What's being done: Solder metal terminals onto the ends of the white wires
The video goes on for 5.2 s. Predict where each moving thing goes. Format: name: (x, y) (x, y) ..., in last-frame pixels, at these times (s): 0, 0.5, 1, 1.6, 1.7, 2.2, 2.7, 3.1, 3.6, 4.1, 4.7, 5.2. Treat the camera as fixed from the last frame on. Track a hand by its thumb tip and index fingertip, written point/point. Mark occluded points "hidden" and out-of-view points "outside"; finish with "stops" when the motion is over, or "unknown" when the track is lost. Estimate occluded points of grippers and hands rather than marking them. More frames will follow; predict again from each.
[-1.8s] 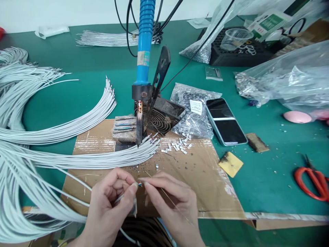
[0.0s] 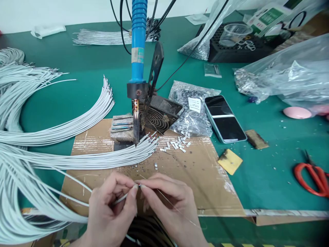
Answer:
thin silver solder wire: (167, 200) (177, 202) (183, 193) (177, 190) (175, 191) (173, 190) (173, 190) (174, 191) (175, 185) (173, 184) (161, 167) (165, 176)
white wire: (121, 199) (124, 202) (118, 185) (118, 184) (118, 185) (119, 185) (119, 184) (119, 185) (120, 183) (121, 181) (118, 168) (121, 160)
small metal terminal: hidden hidden hidden (145, 177) (143, 178) (141, 180) (142, 180) (142, 180) (144, 173) (142, 173) (138, 157) (139, 148)
left hand: (139, 186)/(136, 193) (145, 192)/(135, 200) (138, 174)/(130, 182) (139, 175)/(131, 181) (140, 175)/(131, 181) (135, 173)/(131, 182) (139, 175)/(132, 181) (141, 175)/(132, 181) (141, 174)/(135, 178) (141, 174)/(135, 179) (134, 159)/(130, 164) (133, 149)/(132, 154)
right hand: (141, 187)/(131, 189) (154, 187)/(143, 193) (157, 165)/(156, 168) (146, 174)/(142, 173) (143, 177)/(139, 175) (141, 177)/(138, 176) (142, 177)/(139, 175) (144, 177)/(139, 175) (145, 170)/(143, 172) (143, 170)/(139, 168) (163, 162)/(156, 161) (150, 157)/(152, 168)

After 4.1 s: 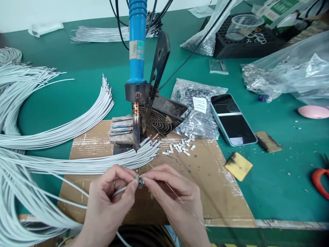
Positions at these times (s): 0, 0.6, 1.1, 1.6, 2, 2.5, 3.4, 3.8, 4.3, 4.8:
thin silver solder wire: (177, 196) (163, 174) (168, 186) (170, 181) (169, 180) (169, 181) (170, 181) (171, 179) stops
white wire: (120, 191) (117, 175) (120, 166) (120, 164) (119, 165) (118, 165) (119, 166) (119, 166) stops
small metal terminal: (142, 181) (139, 163) (139, 153) stops
left hand: (142, 182)/(135, 188) (134, 165)/(130, 171) (133, 154)/(131, 160) (133, 152)/(132, 157) (132, 152)/(132, 158) (131, 152)/(132, 158) (133, 154)/(132, 160) (135, 156)/(131, 161) (132, 155)/(131, 162) (135, 154)/(132, 160)
right hand: (144, 178)/(139, 177) (165, 168)/(158, 168) (151, 163)/(153, 176) (153, 159)/(157, 174) (152, 159)/(157, 174) (151, 160)/(154, 175) (152, 159)/(155, 173) (152, 158)/(155, 171) (151, 159)/(155, 172) (150, 159)/(154, 172)

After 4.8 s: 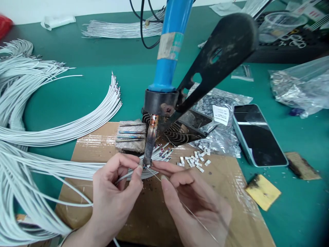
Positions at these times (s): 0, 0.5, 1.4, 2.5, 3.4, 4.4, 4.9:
thin silver solder wire: (185, 206) (186, 207) (185, 208) (186, 207) (186, 208) (263, 202) (271, 238)
white wire: (125, 177) (125, 177) (125, 177) (125, 178) (125, 178) (132, 241) outside
small metal terminal: (149, 165) (148, 166) (148, 166) (148, 167) (148, 168) (171, 220) (168, 235)
left hand: (143, 167)/(139, 174) (141, 166)/(139, 175) (143, 167)/(139, 174) (144, 169)/(139, 175) (143, 168)/(140, 175) (147, 221)/(159, 228) (91, 198)/(88, 191)
right hand: (161, 176)/(166, 194) (161, 176)/(166, 194) (161, 176)/(165, 193) (160, 174)/(163, 191) (158, 175)/(160, 188) (282, 191)/(235, 173) (263, 191)/(210, 177)

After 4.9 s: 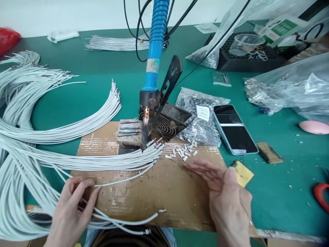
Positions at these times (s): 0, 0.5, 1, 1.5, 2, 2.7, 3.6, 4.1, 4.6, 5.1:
thin silver solder wire: (240, 202) (203, 186) (178, 197) (193, 194) (178, 201) (181, 200) (180, 199) (186, 200) (184, 203) (181, 211)
white wire: (136, 176) (146, 219) (131, 192) (132, 191) (131, 189) (130, 195) (130, 192) (133, 194) stops
left hand: (95, 188)/(93, 182) (134, 218)/(137, 221) (152, 182)/(147, 195) (154, 183)/(152, 193) (152, 180)/(144, 193) (150, 185)/(142, 199) (152, 184)/(145, 187) (153, 189)/(148, 194) (152, 190)/(146, 194) (156, 193)/(148, 195)
right hand: (232, 167)/(197, 163) (203, 170)/(182, 174) (150, 185)/(146, 179) (160, 178)/(158, 176) (150, 185)/(145, 178) (150, 189)/(147, 194) (152, 186)/(144, 183) (159, 184)/(152, 191) (159, 182)/(156, 189) (154, 186)/(154, 200)

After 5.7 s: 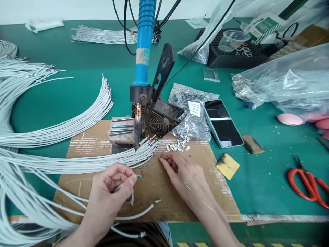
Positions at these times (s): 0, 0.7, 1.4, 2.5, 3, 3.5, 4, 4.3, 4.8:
thin silver solder wire: (188, 187) (190, 197) (183, 198) (170, 200) (174, 197) (179, 193) (176, 195) (162, 172) (162, 182)
white wire: (120, 185) (121, 182) (122, 187) (124, 188) (122, 187) (124, 186) (124, 183) (123, 177) (119, 165)
small metal terminal: hidden (147, 182) (150, 177) (143, 182) (148, 180) (146, 177) (146, 174) (145, 169) (138, 154)
left hand: (141, 176)/(134, 180) (142, 175)/(133, 177) (143, 176)/(136, 180) (144, 172)/(139, 182) (143, 176)/(136, 182) (145, 180)/(139, 183) (144, 177)/(138, 181) (141, 169)/(135, 175) (133, 157)/(129, 161)
right hand: (164, 154)/(163, 162) (158, 176)/(156, 178) (150, 178)/(148, 180) (143, 177)/(140, 184) (151, 181)/(145, 178) (147, 174)/(144, 172) (146, 173)/(142, 170) (164, 170)/(154, 159) (151, 165)/(152, 176)

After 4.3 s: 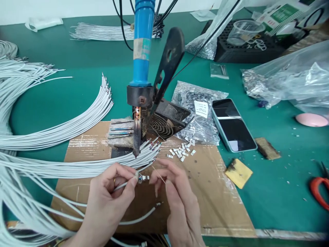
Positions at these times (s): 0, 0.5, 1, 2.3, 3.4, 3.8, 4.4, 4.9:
thin silver solder wire: (164, 181) (165, 194) (169, 190) stops
white wire: (121, 186) (117, 172) stops
small metal terminal: (145, 178) (138, 161) (139, 157) stops
left hand: (141, 178)/(135, 184) (132, 163)/(129, 168) (131, 157)/(130, 163) (131, 159)/(129, 163) stops
right hand: (167, 179)/(156, 165) (152, 173)/(153, 186) (153, 168)/(156, 181) (153, 166)/(156, 180) stops

